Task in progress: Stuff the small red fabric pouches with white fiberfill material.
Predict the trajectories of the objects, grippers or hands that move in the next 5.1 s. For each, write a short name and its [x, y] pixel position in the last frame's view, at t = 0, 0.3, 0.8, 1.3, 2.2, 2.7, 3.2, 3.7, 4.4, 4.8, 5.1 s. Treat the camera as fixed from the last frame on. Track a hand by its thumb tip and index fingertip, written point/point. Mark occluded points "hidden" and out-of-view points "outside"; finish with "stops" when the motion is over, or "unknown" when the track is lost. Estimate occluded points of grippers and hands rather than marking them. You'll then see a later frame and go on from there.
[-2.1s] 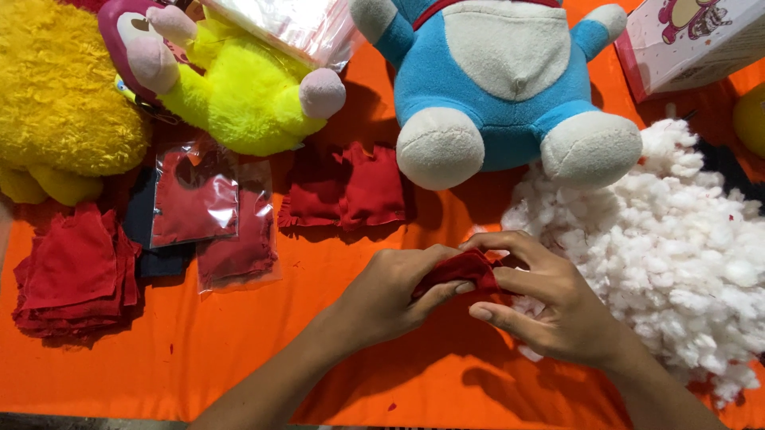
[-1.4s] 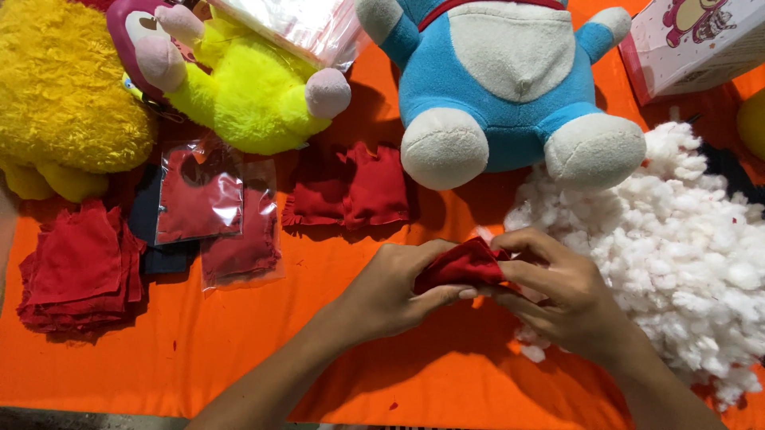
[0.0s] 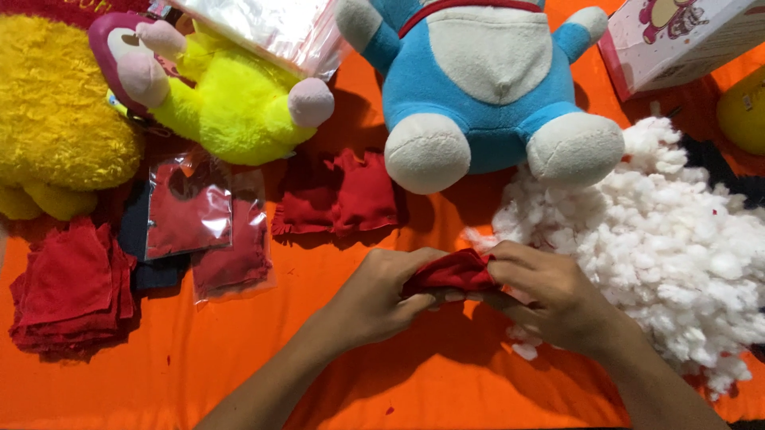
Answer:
small red fabric pouch: [452, 275] [454, 278] [456, 281] [452, 283] [458, 281] [458, 285] [456, 284] [454, 279] [460, 289] stops
left hand: [449, 294]/[458, 268] [452, 298]/[464, 272] [456, 291]/[465, 272] [437, 291]/[465, 273] [461, 302]/[456, 290] [458, 302]/[458, 288] [460, 307]/[465, 289] [453, 298]/[455, 282] [466, 311]/[459, 302] [457, 301]/[447, 300] [458, 304]/[454, 301]
right hand: [480, 295]/[476, 282] [473, 308]/[475, 301] [471, 302]/[470, 288] [479, 296]/[482, 293] [472, 321]/[461, 291] [477, 318]/[475, 305] [474, 322]/[455, 301] [474, 321]/[471, 289] [473, 329]/[477, 309] [472, 327]/[465, 302] [473, 328]/[458, 308]

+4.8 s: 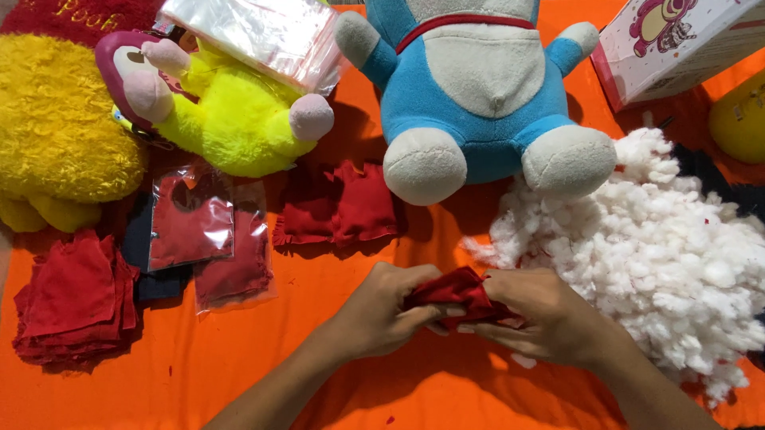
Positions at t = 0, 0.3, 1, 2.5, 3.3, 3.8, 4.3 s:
small red fabric pouch: [457, 295] [457, 297] [453, 291] [449, 289] [427, 258] stops
left hand: [454, 307]/[444, 306] [455, 310]/[452, 307] [461, 312]/[448, 305] [453, 307]/[457, 285] [434, 267]/[432, 256] [434, 267]/[434, 254] [434, 270]/[434, 262]
right hand: [470, 333]/[462, 308] [470, 334]/[455, 314] [471, 332]/[464, 301] [475, 322]/[482, 291] [508, 271]/[481, 243] [486, 276]/[474, 251] [494, 261]/[499, 238]

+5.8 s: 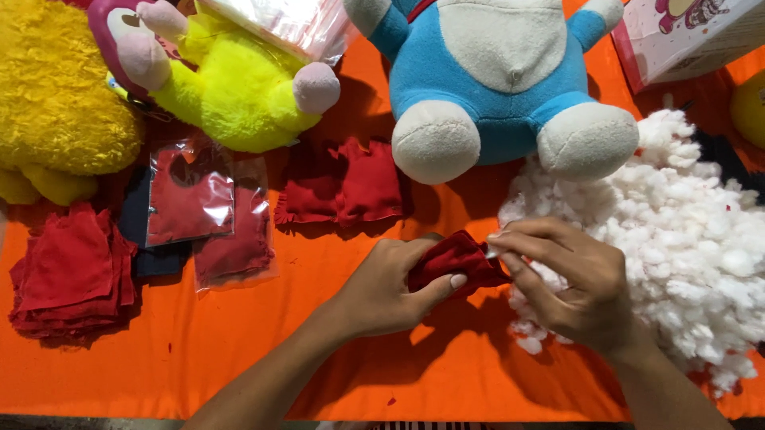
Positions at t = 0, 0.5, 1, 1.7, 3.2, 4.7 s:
small red fabric pouch: [454, 263] [450, 262] [453, 264] [458, 276] [478, 274] [464, 270]
left hand: [464, 279]/[451, 276] [461, 276]/[440, 278] [462, 279]/[461, 267] [470, 293]/[475, 269] [465, 289]/[480, 262] [467, 287]/[475, 264]
right hand: [507, 254]/[495, 241] [494, 277]/[490, 263] [498, 265]/[502, 238] [493, 276]/[487, 268] [486, 297]/[472, 285] [494, 291]/[497, 273]

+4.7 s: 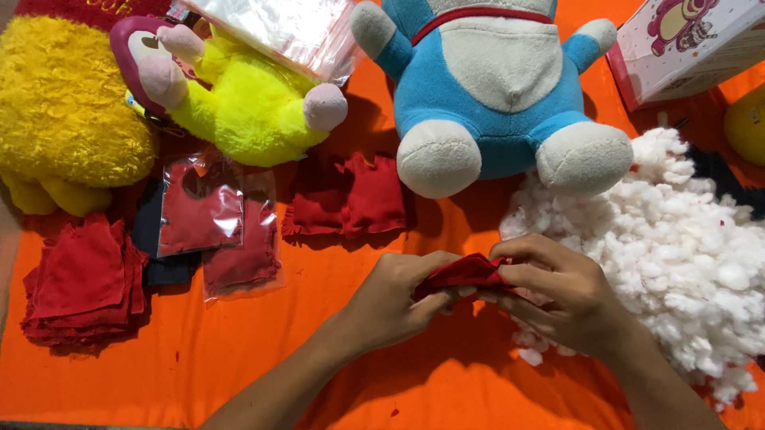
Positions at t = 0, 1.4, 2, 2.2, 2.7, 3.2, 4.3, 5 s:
left hand: [466, 293]/[473, 271] [466, 303]/[476, 279] [451, 296]/[476, 275] [446, 298]/[476, 276] [468, 295]/[472, 267] [471, 297]/[474, 271] [461, 286]/[461, 264] [454, 302]/[470, 261]
right hand: [492, 297]/[494, 279] [484, 310]/[488, 294] [490, 301]/[480, 296] [488, 304]/[486, 302] [505, 279]/[481, 234] [514, 278]/[488, 245] [512, 260]/[522, 246] [498, 282]/[488, 269]

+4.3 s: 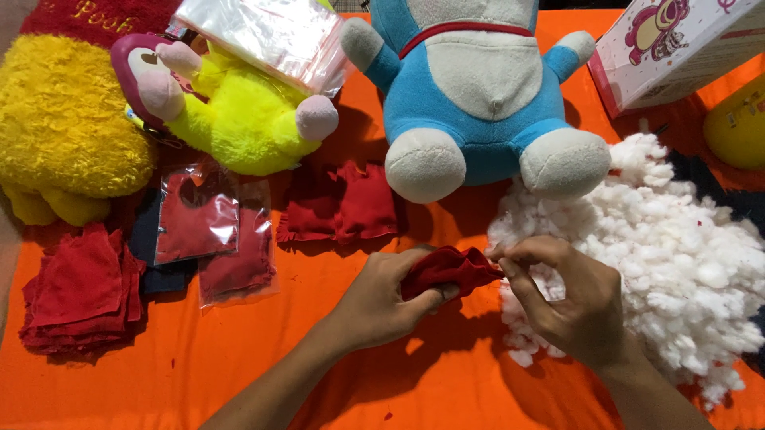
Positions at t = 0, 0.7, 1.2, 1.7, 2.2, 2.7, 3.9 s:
small red fabric pouch: [448, 272] [455, 288] [455, 292] [457, 298] [458, 288] [460, 291] [465, 307]
left hand: [454, 291]/[454, 270] [448, 308]/[462, 267] [448, 305]/[458, 277] [443, 310]/[467, 286] [456, 301]/[466, 278] [463, 306]/[467, 288] [468, 321]/[480, 289]
right hand: [503, 266]/[512, 252] [490, 288]/[480, 275] [472, 324]/[453, 300] [465, 337]/[446, 300] [506, 276]/[495, 243] [511, 294]/[485, 243] [484, 280]/[479, 256]

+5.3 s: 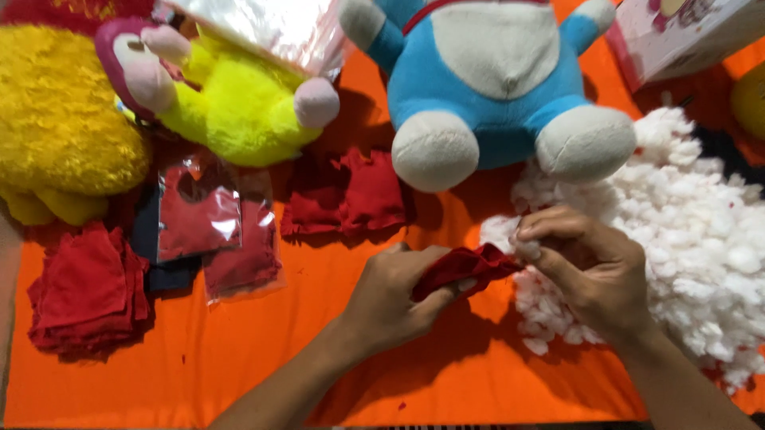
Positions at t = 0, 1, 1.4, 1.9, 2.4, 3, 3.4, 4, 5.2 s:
small red fabric pouch: [464, 270] [460, 279] [456, 278] [457, 276] [465, 287] [470, 295] [473, 301] [464, 278] [455, 273]
white fiberfill tuft: [497, 232] [497, 232] [497, 232] [483, 237] [463, 248] [471, 251] [487, 262] [508, 225] hidden
left hand: [464, 284]/[468, 262] [454, 290]/[474, 267] [454, 284]/[463, 271] [466, 294]/[468, 268] [455, 300]/[479, 265] [468, 309]/[488, 270] [458, 313]/[492, 285] [462, 290]/[477, 263] [459, 280]/[456, 290]
right hand: [522, 250]/[523, 237] [488, 294]/[477, 281] [504, 274]/[484, 260] [501, 281]/[477, 245] [479, 274]/[477, 248] [482, 268]/[482, 259] [515, 256]/[514, 252] [528, 232]/[528, 222] [494, 275]/[475, 240]

